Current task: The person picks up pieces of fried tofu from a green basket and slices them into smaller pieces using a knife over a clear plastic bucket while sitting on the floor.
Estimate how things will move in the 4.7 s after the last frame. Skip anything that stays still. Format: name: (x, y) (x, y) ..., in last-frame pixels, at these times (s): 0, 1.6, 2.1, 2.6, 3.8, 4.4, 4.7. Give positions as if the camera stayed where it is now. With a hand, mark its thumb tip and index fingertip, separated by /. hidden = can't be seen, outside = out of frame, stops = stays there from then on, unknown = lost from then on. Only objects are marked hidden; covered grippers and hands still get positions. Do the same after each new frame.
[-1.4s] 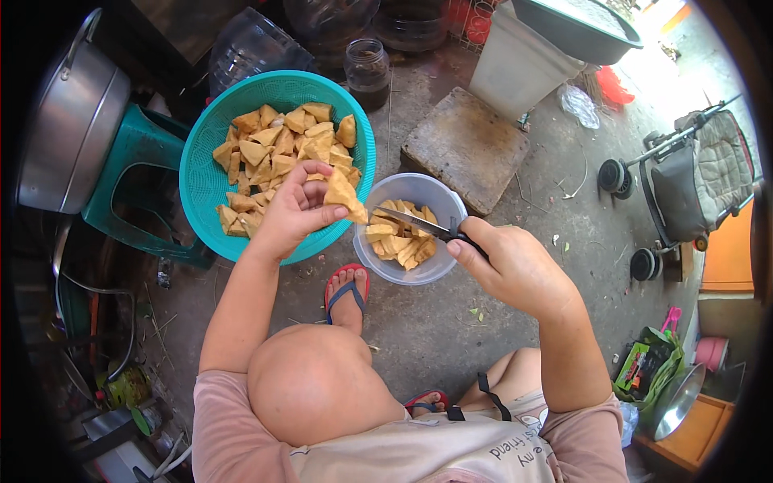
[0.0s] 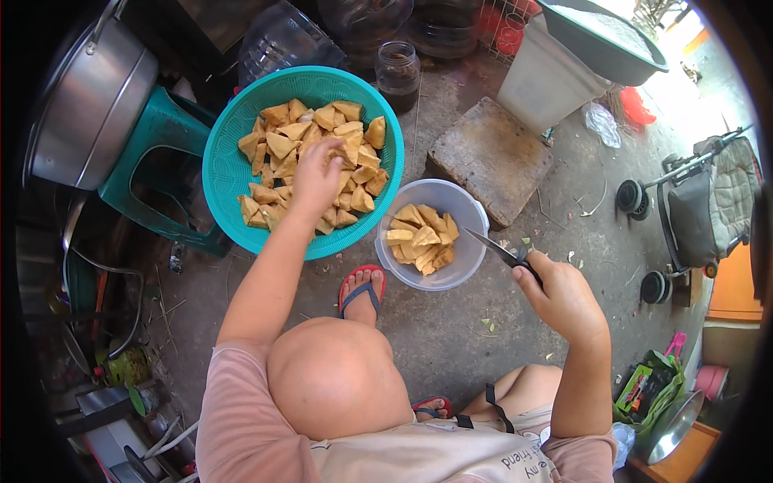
black-handled knife: (505, 255) (458, 241) (499, 255) (476, 234) (509, 244) (516, 251) (495, 251)
fried tofu piece: (347, 147) (405, 218) hidden hidden hidden hidden hidden
left hand: (344, 166)/(343, 145) (399, 212)/(408, 199) (286, 172)/(277, 164) (338, 173)/(333, 149) (380, 184)/(379, 161) (289, 160)/(280, 137) (299, 139)/(295, 114)
right hand: (517, 272)/(534, 279) (467, 253)/(485, 256) (510, 271)/(528, 276) (492, 255)/(510, 258) (520, 264)/(537, 268) (524, 268)/(541, 275) (506, 268)/(524, 273)

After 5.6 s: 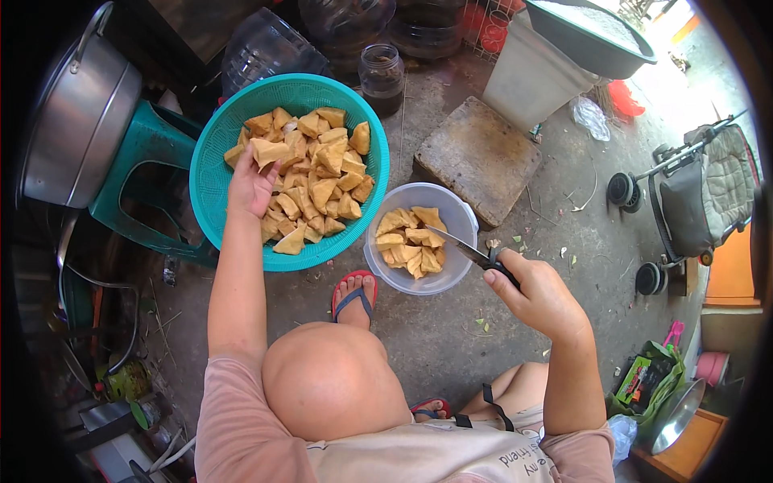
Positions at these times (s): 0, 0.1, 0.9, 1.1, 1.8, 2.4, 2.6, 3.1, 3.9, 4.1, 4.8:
black-handled knife: (473, 255) (469, 250) (435, 244) (443, 248) (491, 266) (428, 215) (422, 212) (434, 228) (424, 236) (447, 238) (489, 241)
fried tofu piece: (271, 152) (290, 156) (388, 227) (386, 222) hidden hidden hidden hidden hidden hidden hidden
fried tofu piece with white edge: hidden hidden hidden hidden hidden (339, 172) (361, 195) (337, 195) (376, 210) (387, 214) hidden
left hand: (255, 152)/(261, 140) (274, 158)/(281, 142) (379, 233)/(388, 208) (379, 231)/(387, 205) (296, 156)/(298, 143) (318, 173)/(325, 149) (345, 194)/(353, 166) (327, 191)/(332, 170) (364, 212)/(367, 180) (376, 209)/(383, 184) (307, 139)/(298, 116)
right hand: (487, 274)/(503, 276) (482, 270)/(498, 272) (454, 258)/(471, 258) (463, 263)/(478, 264) (503, 281)/(521, 285) (450, 234)/(469, 238) (440, 230)/(462, 232) (451, 243)/(469, 245) (440, 248)/(463, 250) (466, 254)/(484, 254) (500, 258)/(516, 264)

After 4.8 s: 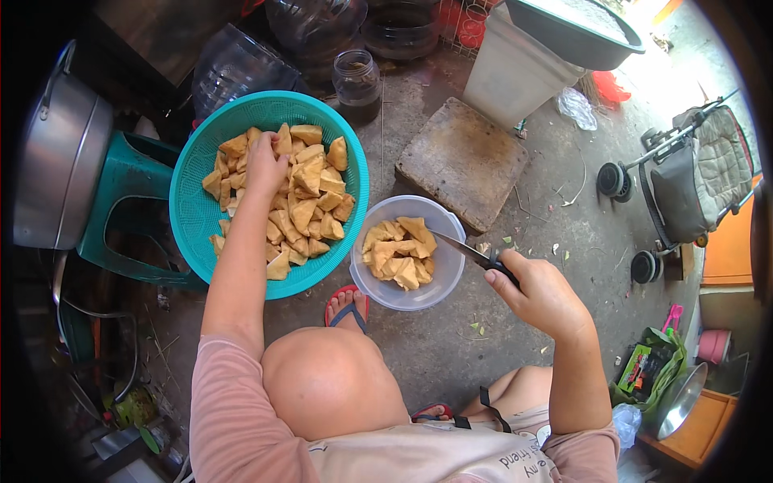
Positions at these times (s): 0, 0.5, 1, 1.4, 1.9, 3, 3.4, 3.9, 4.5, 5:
black-handled knife: (477, 257) (444, 259) (438, 252) (408, 249) (417, 268) (492, 275) (478, 250) (418, 235) (424, 254) (489, 278)
fried tofu piece: hidden hidden (261, 150) (346, 229) (369, 257) hidden hidden hidden hidden hidden
fried tofu piece: (307, 134) (307, 134) (307, 134) (307, 134) (307, 134) (294, 124) (289, 120) (355, 223) (372, 236) (431, 256)
left hand: (286, 155)/(274, 131) (281, 139)/(266, 133) (264, 157)/(256, 143) (326, 228)/(339, 201) (350, 253)/(364, 226) (310, 136)/(313, 120) (290, 133)/(284, 120) (340, 218)/(350, 187) (362, 234)/(368, 203) (317, 172)/(304, 153)
right hand: (489, 276)/(506, 279) (459, 279)/(477, 275) (453, 275)/(473, 272) (433, 270)/(456, 263) (438, 284)/(457, 277) (503, 293)/(520, 295) (491, 273)/(508, 274) (438, 255)/(462, 253) (449, 272)/(469, 266) (504, 294)/(521, 295)

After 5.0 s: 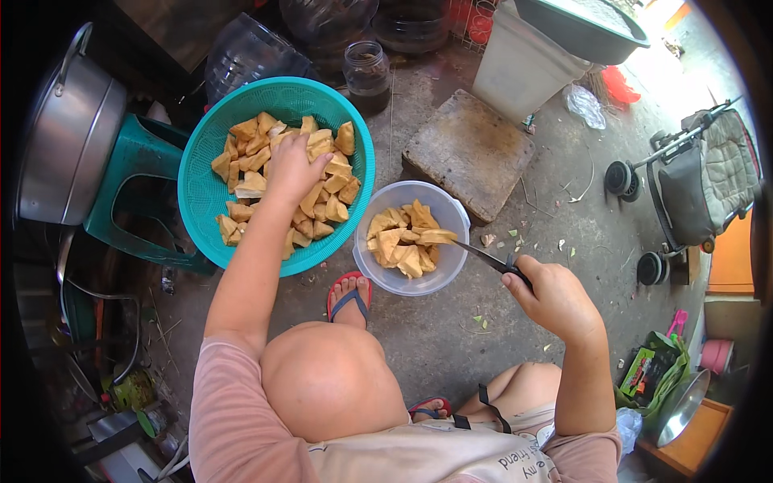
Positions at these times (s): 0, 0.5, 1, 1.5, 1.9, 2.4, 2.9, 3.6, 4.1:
black-handled knife: (493, 262) (434, 225) (443, 242) (439, 223) (424, 213) (430, 229) (478, 262) (436, 210) (437, 226)
fried tofu piece with white side: hidden (341, 189) (294, 243) stops
fried tofu piece: hidden hidden hidden (325, 152) (369, 193) (377, 201) hidden hidden hidden
left hand: (326, 156)/(314, 137) (335, 194)/(337, 164) (305, 167)/(295, 150) (313, 161)/(309, 145) (359, 197)/(367, 174) (371, 208)/(377, 185) (330, 179)/(337, 157) (355, 185)/(372, 162) (366, 195)/(381, 174)
right hand: (507, 278)/(525, 281) (455, 245)/(475, 245) (458, 261)/(477, 261) (450, 243)/(471, 245) (449, 230)/(471, 235) (450, 244)/(472, 245) (490, 277)/(510, 278) (458, 230)/(478, 234) (458, 245)/(477, 244)

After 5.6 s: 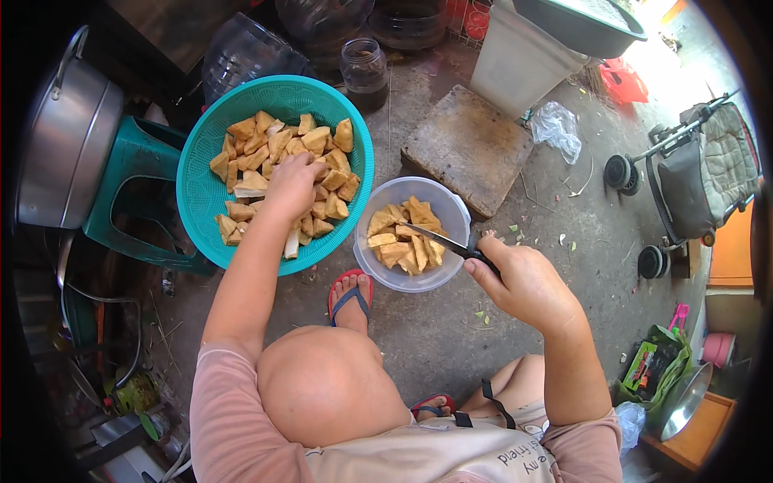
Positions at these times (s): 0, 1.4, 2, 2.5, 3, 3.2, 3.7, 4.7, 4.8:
black-handled knife: (454, 246) (418, 222) (488, 241) (475, 235) (425, 212) (426, 222) (478, 246) (433, 215) (428, 218)
fried tofu piece: hidden hidden hidden (316, 140) (368, 197) (375, 205) (390, 209) hidden hidden
left hand: (312, 179)/(318, 163) (364, 213)/(370, 179) (343, 158)/(339, 142) (324, 154)/(319, 135) (360, 206)/(368, 172) (370, 216)/(378, 182) (384, 210)/(388, 182) (347, 199)/(360, 167) (350, 205)/(364, 171)
right hand: (471, 265)/(489, 264) (442, 239)/(464, 237) (500, 258)/(519, 262) (487, 251)/(505, 254) (447, 231)/(468, 231) (448, 240)/(467, 237) (493, 264)/(511, 264) (452, 234)/(473, 236) (451, 236)/(472, 238)

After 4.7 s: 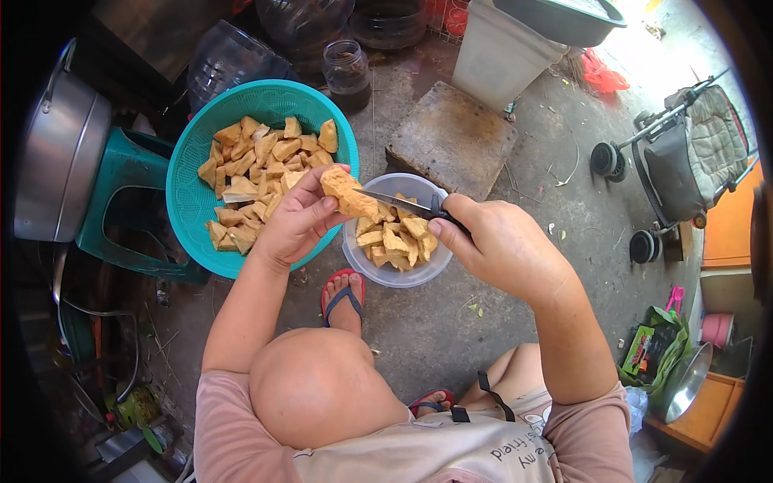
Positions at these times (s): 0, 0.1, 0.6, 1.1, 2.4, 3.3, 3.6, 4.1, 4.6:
black-handled knife: (417, 209) (412, 212) (415, 232) (476, 254) (423, 227) (479, 241) (436, 213) (414, 224) (471, 241)
fried tofu piece: (349, 194) (353, 199) (366, 208) (418, 225) hidden hidden hidden hidden hidden
fried tofu piece: (327, 135) (327, 135) (327, 135) (327, 135) (327, 135) (319, 131) (348, 179) (369, 208) (377, 222)
left hand: (332, 198)/(344, 166) (335, 203)/(347, 170) (352, 211)/(364, 180) (310, 163)/(326, 151) (362, 212)/(364, 181) (299, 131)/(304, 118) (330, 177)/(338, 150) (355, 211)/(361, 180) (362, 209)/(364, 180)
right hand: (437, 226)/(459, 228) (435, 228)/(457, 230) (439, 245)/(461, 244) (491, 268)/(509, 271) (444, 241)/(463, 241) (491, 261)/(509, 263) (457, 236)/(479, 236) (438, 238)/(458, 238) (485, 261)/(508, 260)

